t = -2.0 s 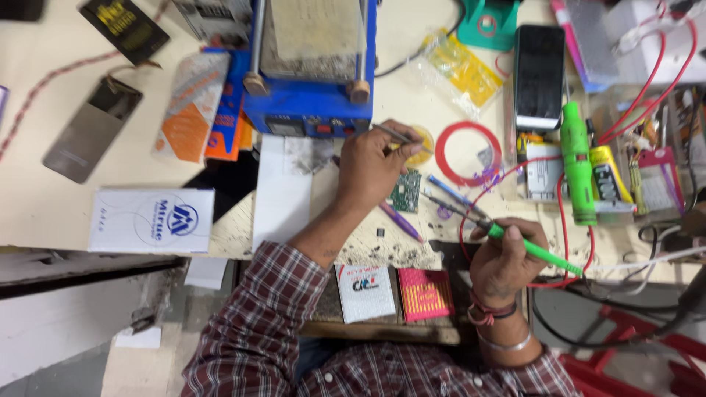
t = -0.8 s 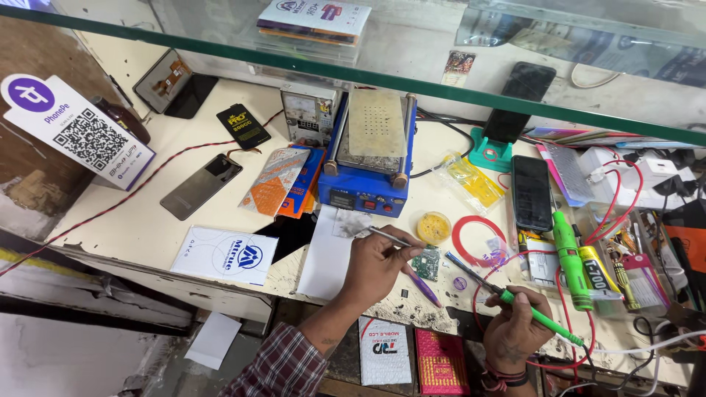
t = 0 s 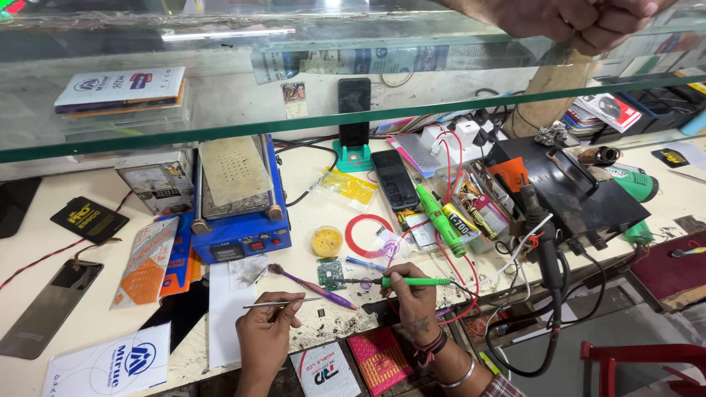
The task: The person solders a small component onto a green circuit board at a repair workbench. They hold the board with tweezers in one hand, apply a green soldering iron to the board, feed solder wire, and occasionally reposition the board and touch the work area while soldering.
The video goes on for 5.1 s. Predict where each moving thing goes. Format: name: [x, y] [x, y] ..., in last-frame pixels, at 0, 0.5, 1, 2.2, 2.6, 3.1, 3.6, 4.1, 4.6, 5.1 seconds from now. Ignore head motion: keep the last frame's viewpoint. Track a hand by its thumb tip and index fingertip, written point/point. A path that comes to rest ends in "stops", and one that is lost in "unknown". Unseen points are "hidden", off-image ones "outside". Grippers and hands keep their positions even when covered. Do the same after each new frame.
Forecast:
green soldering iron: [395, 281] [394, 282] [403, 288] [433, 290] [434, 299] [431, 301] [429, 300] [426, 291] [405, 311] [390, 315]
metal tweezers: [278, 302] [280, 301] [285, 309] [313, 253] [318, 252] [321, 255] [315, 253] [289, 294] [288, 333] [290, 330]
left hand: [299, 301]/[295, 297] [298, 300]/[295, 297] [303, 308]/[301, 304] [329, 255]/[323, 251] [334, 252]/[330, 248] [336, 254]/[332, 247] [329, 253]/[327, 249] [310, 292]/[312, 287] [306, 331]/[304, 324] [308, 330]/[308, 326]
right hand: [390, 270]/[383, 270] [388, 268]/[380, 268] [402, 279]/[395, 280] [444, 284]/[435, 280] [445, 293]/[436, 289] [442, 295]/[432, 293] [440, 296]/[430, 291] [440, 285]/[431, 282] [410, 299]/[403, 301] [386, 305]/[383, 309]

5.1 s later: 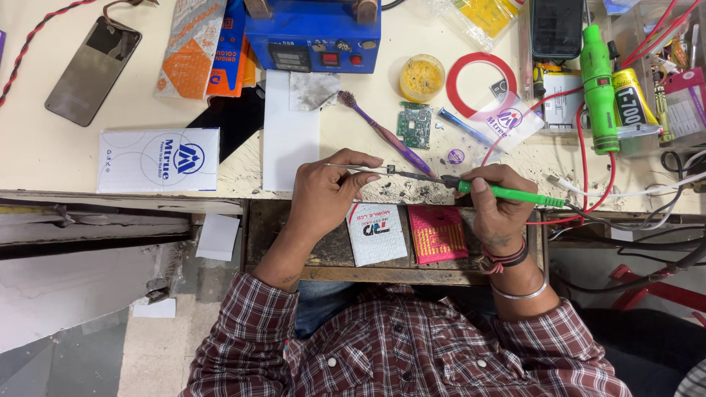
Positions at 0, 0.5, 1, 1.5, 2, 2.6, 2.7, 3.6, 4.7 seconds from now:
left hand: [375, 174]/[376, 169] [375, 174]/[370, 175] [375, 174]/[366, 180] [372, 174]/[366, 177] [373, 168]/[368, 168] stops

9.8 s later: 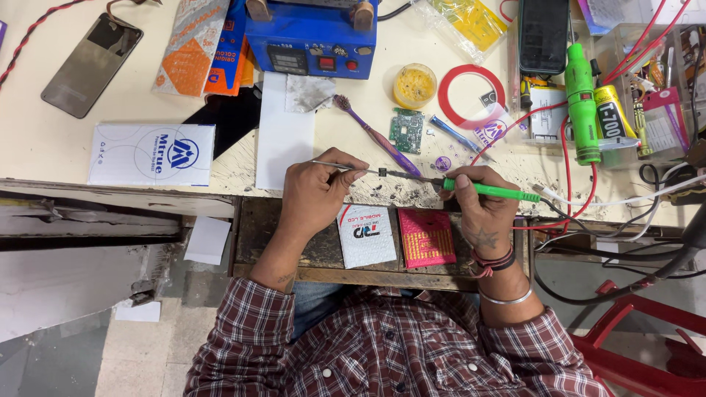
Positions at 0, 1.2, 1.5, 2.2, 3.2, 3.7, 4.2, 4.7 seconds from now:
green soldering iron: [461, 185] [467, 189] [463, 186] [491, 186] [484, 206] [483, 204] [479, 203] [472, 191]
metal tweezers: [343, 167] [345, 166] [345, 165] [334, 163] [345, 191] [344, 191] [343, 190] [347, 179]
left hand: [365, 171]/[362, 170] [363, 168]/[362, 163] [361, 169]/[359, 164] [359, 168]/[358, 163] [367, 190]/[366, 183] [367, 188]/[364, 183] [365, 189]/[362, 184] [369, 181]/[367, 175]
right hand: [461, 176]/[454, 177] [469, 177]/[461, 180] [466, 177]/[457, 180] [499, 181]/[486, 176] [487, 195]/[480, 196] [485, 193]/[476, 196] [482, 193]/[472, 194] [472, 183]/[463, 182]

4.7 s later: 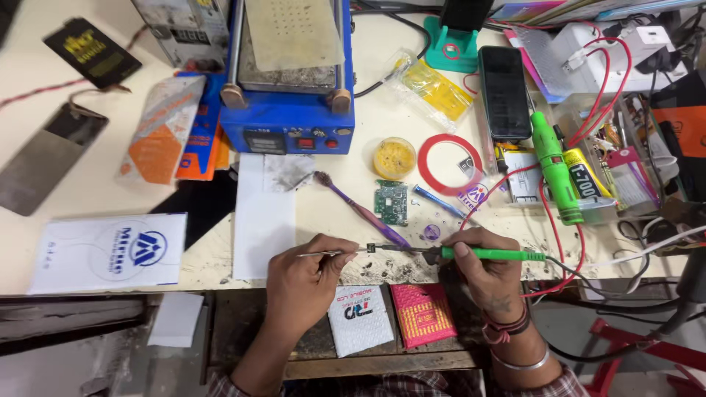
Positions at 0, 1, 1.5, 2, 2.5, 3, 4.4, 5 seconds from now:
green soldering iron: [459, 253] [480, 250] [471, 262] [466, 265] [467, 258] stops
right hand: [459, 245]/[449, 244] [487, 243]/[475, 237] [471, 253]/[462, 253] [464, 254]/[456, 254] [466, 248]/[459, 249] stops

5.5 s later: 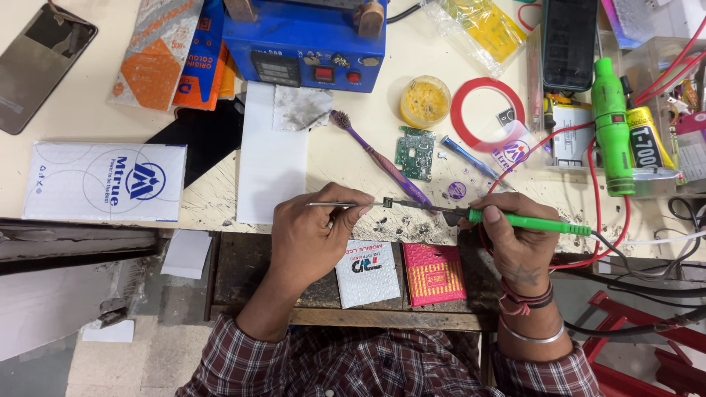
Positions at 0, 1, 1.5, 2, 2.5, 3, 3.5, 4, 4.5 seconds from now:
green soldering iron: [489, 217] [484, 215] [474, 207] [472, 199] [480, 215] [492, 226] stops
metal tweezers: [342, 204] [342, 201] [341, 193] [341, 186] [341, 202] [339, 212] stops
left hand: [368, 205]/[363, 201] [369, 205]/[363, 197] [367, 198]/[360, 193] [366, 188]/[364, 183] [365, 203]/[362, 197] [368, 210]/[362, 204] stops
right hand: [488, 207]/[479, 205] [483, 204]/[475, 203] [475, 200]/[463, 200] [471, 191]/[460, 190] [483, 207]/[472, 207] [491, 214]/[483, 216] stops

